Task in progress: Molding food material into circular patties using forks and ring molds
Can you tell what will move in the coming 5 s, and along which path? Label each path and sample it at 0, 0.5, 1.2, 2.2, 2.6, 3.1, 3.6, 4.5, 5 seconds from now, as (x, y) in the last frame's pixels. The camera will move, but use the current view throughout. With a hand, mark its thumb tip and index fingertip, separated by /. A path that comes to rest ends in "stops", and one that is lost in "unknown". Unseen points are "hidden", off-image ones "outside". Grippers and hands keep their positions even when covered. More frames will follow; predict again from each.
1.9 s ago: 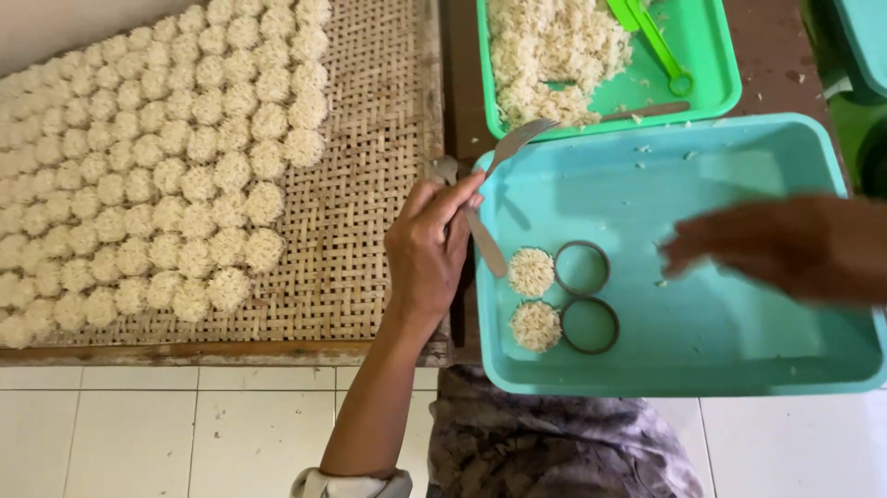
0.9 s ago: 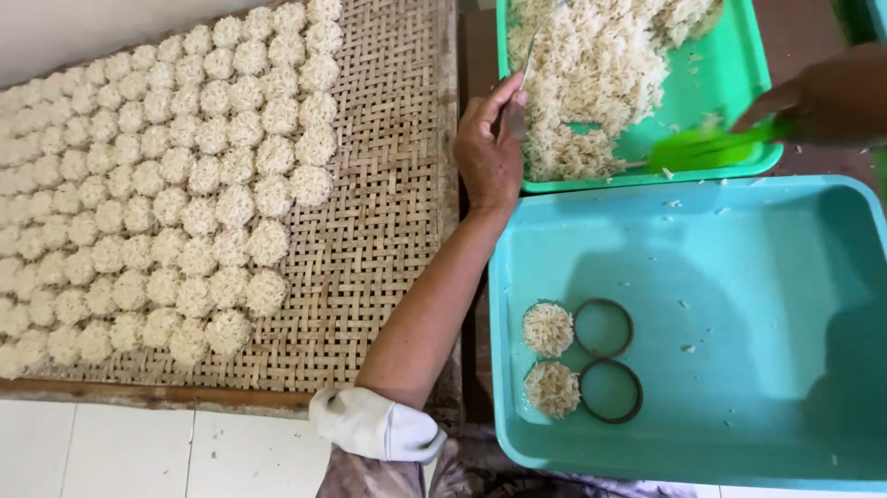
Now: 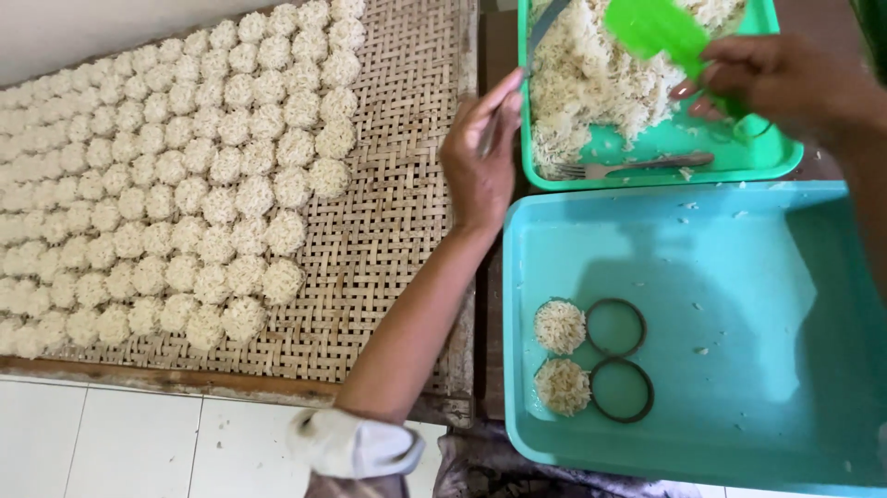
metal fork: (531, 58) (493, 95) (495, 118) (478, 160) (497, 163) (518, 168) (518, 171) (520, 171) (505, 162)
metal fork: (491, 130) (467, 171) (473, 177) (450, 214) (468, 213) (488, 220) (489, 221) (488, 220) (473, 216)
green plastic spatula: (693, 58) (680, 118) stops
clump of sticky rice: hidden hidden hidden (604, 310) (585, 356) (587, 343) (591, 341) (597, 338) (595, 327)
left hand: (519, 106)/(516, 78) (489, 141)/(482, 115) (495, 153)/(490, 128) (475, 190)/(470, 167) (493, 190)/(489, 168) (514, 199)/(511, 175) (517, 202)/(511, 178) (517, 199)/(512, 176) (502, 193)/(497, 170)
right hand: (708, 83)/(699, 60) (657, 23)/(651, 14) (608, 94)/(599, 70) (626, 301)/(603, 272) (631, 335)/(583, 312) (642, 327)/(597, 296) (635, 318)/(615, 306) (648, 311)/(606, 293) (640, 317)/(622, 302)

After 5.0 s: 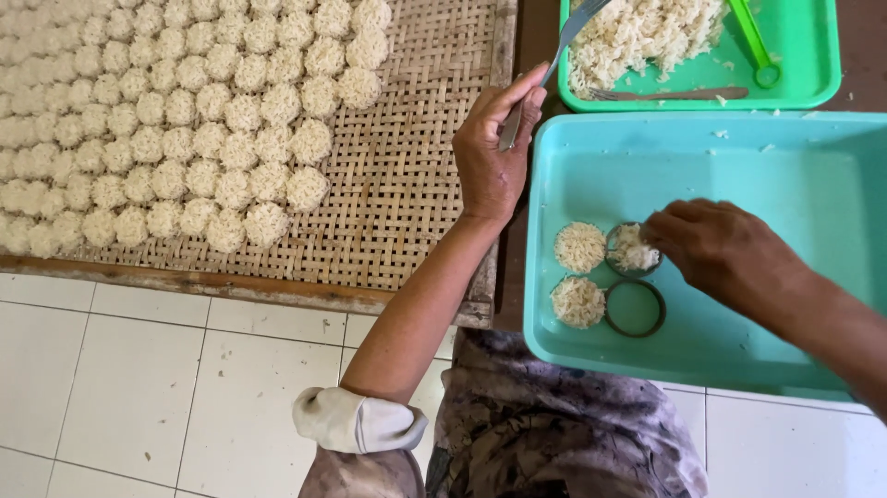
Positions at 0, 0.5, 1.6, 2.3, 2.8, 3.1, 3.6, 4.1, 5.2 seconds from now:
metal fork: (553, 65) (549, 46) (570, 50) (576, 47) (573, 36) (564, 59) (597, 43) (614, 39) (596, 83)
metal fork: (510, 127) (502, 116) (519, 115) (525, 110) (519, 108) (517, 119) (526, 115) (535, 107) (528, 145)
clump of sticky rice: hidden hidden hidden hidden hidden hidden (694, 80) (720, 75) (732, 191)
left hand: (544, 103)/(543, 74) (537, 88)/(535, 57) (556, 87)/(556, 57) (564, 87)/(566, 54) (559, 86)/(558, 50) (551, 99)/(551, 62) (579, 87)/(584, 51) (591, 81)/(599, 48) (581, 120)/(582, 86)
right hand: (671, 249)/(654, 234) (710, 15)/(673, 11) (659, 73)/(682, 37) (719, 53)/(729, 50) (723, 60)/(733, 48) (724, 42)/(752, 46) (683, 100)/(684, 73) (706, 87)/(698, 73) (751, 206)/(715, 180)

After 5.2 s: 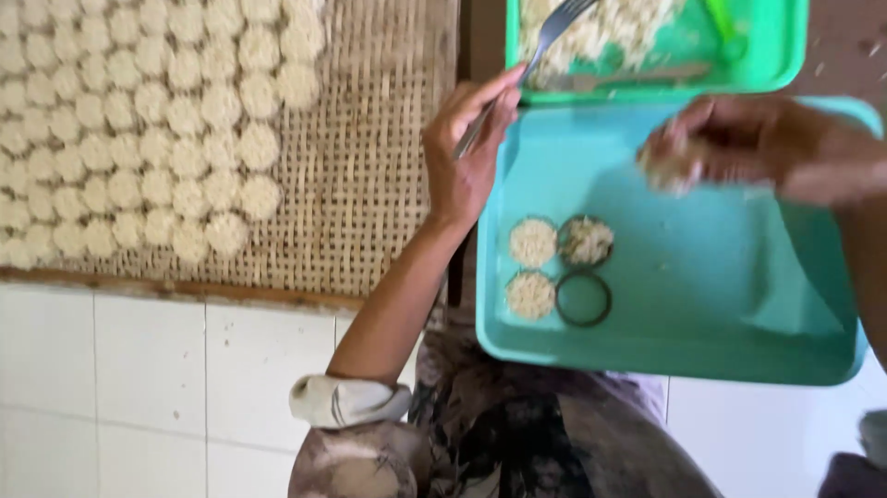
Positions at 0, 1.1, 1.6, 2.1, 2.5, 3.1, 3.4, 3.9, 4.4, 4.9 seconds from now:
metal fork: (532, 64) (526, 72) (533, 78) (542, 78) (557, 82) (590, 72) (603, 61) (564, 46) (570, 42) (574, 61)
metal fork: (471, 133) (468, 138) (475, 140) (479, 141) (489, 155) (551, 139) (587, 125) (550, 93) (552, 86) (558, 108)
clump of sticky rice: (669, 166) (581, 304) (574, 293) (570, 294) stops
left hand: (521, 103)/(519, 67) (510, 112)/(513, 80) (517, 114)/(521, 85) (525, 118)/(525, 86) (539, 122)/(540, 93) (552, 120)/(571, 84) (578, 116)/(592, 72) (538, 84)/(550, 51) (549, 81)/(562, 41) (539, 97)/(557, 64)
right hand: (692, 174)/(660, 149) (628, 304)/(592, 278) (619, 292)/(607, 282) (617, 295)/(603, 278) (613, 285)/(613, 275) outside outside outside (668, 5)/outside outside

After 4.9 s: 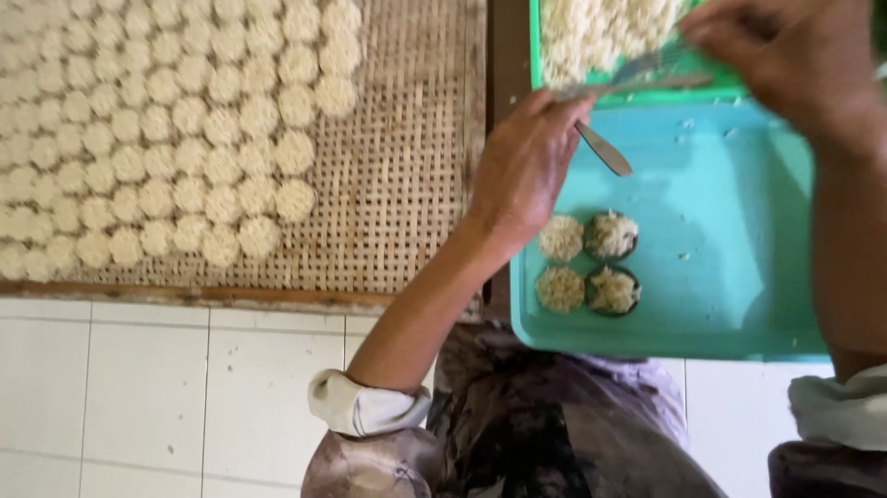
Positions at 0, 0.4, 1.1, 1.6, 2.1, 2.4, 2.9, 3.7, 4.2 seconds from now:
metal fork: (601, 91) (575, 111) (556, 105) (564, 108) (564, 107) (559, 108) (562, 112) (561, 115) (606, 154)
metal fork: (585, 133) (562, 144) (544, 135) (555, 137) (551, 140) (544, 138) (549, 142) (543, 148) (571, 193)
left hand: (567, 123)/(586, 94) (552, 139)/(565, 110) (538, 131)/(548, 107) (544, 137)/(558, 109) (543, 140)/(555, 114) (537, 134)/(548, 110) (542, 141)/(551, 113) (540, 145)/(549, 120) (571, 179)/(591, 156)
right hand: (701, 36)/(704, 23) (644, 275)/(630, 271) (698, 121)/(689, 105) (669, 114)/(657, 100) (666, 83)/(641, 76) (672, 86)/(655, 71) (627, 240)/(618, 221) (639, 335)/(594, 317) (663, 235)/(683, 220)

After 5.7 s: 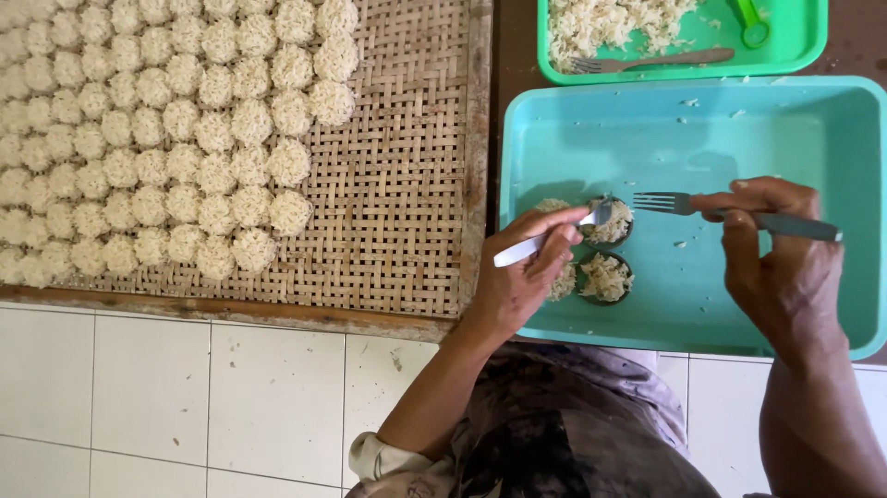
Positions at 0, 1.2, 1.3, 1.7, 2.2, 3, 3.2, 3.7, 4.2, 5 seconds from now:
metal fork: (728, 213) (699, 237) (707, 236) (718, 236) (703, 233) (695, 211) (697, 220) (682, 219) (688, 218) (694, 209)
metal fork: (552, 237) (568, 235) (570, 231) (549, 237) (550, 243) (538, 237) (533, 237) (541, 236) stops
left hand: (573, 237)/(583, 213) (587, 238)/(595, 217) (589, 237)/(597, 218) (565, 238)/(575, 217) (567, 244)/(574, 223) (556, 237)/(564, 213) (548, 236)/(556, 214) (558, 236)/(565, 214) (559, 235)/(567, 214) (557, 242)/(565, 221)
right hand: (733, 208)/(736, 194) (696, 244)/(694, 229) (708, 245)/(708, 232) (716, 234)/(719, 224) (700, 234)/(699, 224) (695, 213)/(696, 203) (693, 221)/(693, 212) (681, 228)/(678, 218) (685, 230)/(680, 221) (693, 212)/(691, 208)

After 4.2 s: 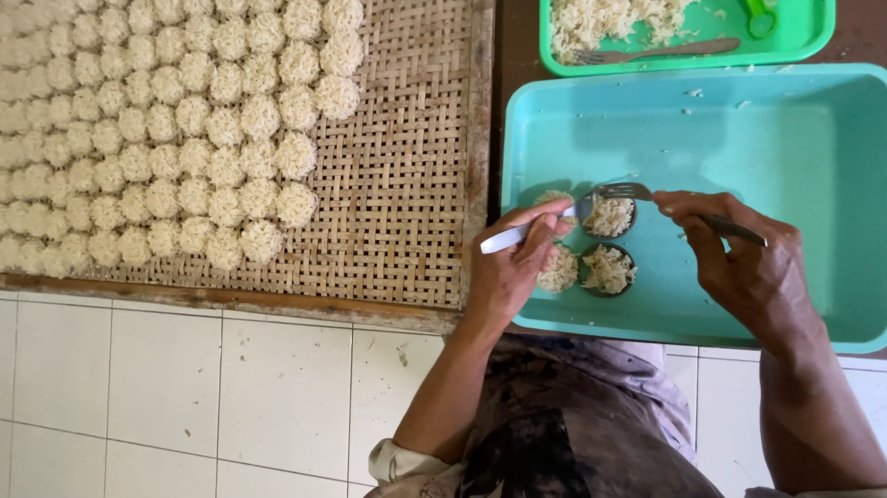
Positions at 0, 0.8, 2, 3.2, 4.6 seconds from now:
metal fork: (682, 206) (688, 197) (696, 208) (683, 203) (704, 206)
right hand: (680, 218)/(674, 209) (688, 200)/(685, 196) (692, 209)/(691, 204) (682, 214)/(682, 202) (705, 211)/(696, 212)

